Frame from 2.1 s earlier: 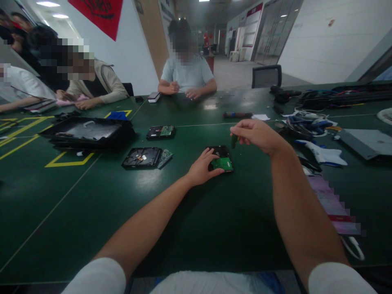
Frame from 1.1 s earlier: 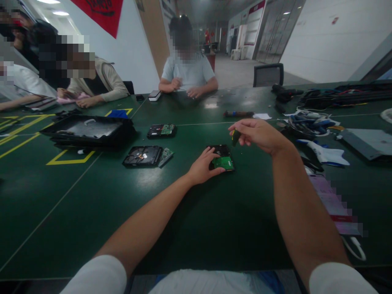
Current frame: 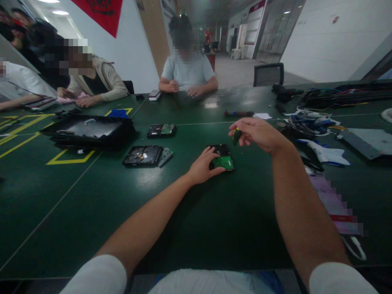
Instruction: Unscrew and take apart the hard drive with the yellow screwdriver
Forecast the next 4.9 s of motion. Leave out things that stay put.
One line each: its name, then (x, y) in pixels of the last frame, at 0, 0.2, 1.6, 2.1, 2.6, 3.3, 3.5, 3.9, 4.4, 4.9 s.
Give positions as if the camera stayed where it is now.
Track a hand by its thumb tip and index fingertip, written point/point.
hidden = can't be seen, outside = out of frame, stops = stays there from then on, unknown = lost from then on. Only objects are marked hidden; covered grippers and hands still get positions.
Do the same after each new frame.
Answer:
right hand: (231, 123)/(231, 129) (231, 124)/(233, 130) (233, 123)/(234, 131) (233, 123)/(232, 130) (232, 122)/(232, 129) (231, 124)/(232, 129) (233, 124)/(235, 129) (231, 121)/(238, 123) (227, 128)/(234, 124) (233, 127)/(235, 124)

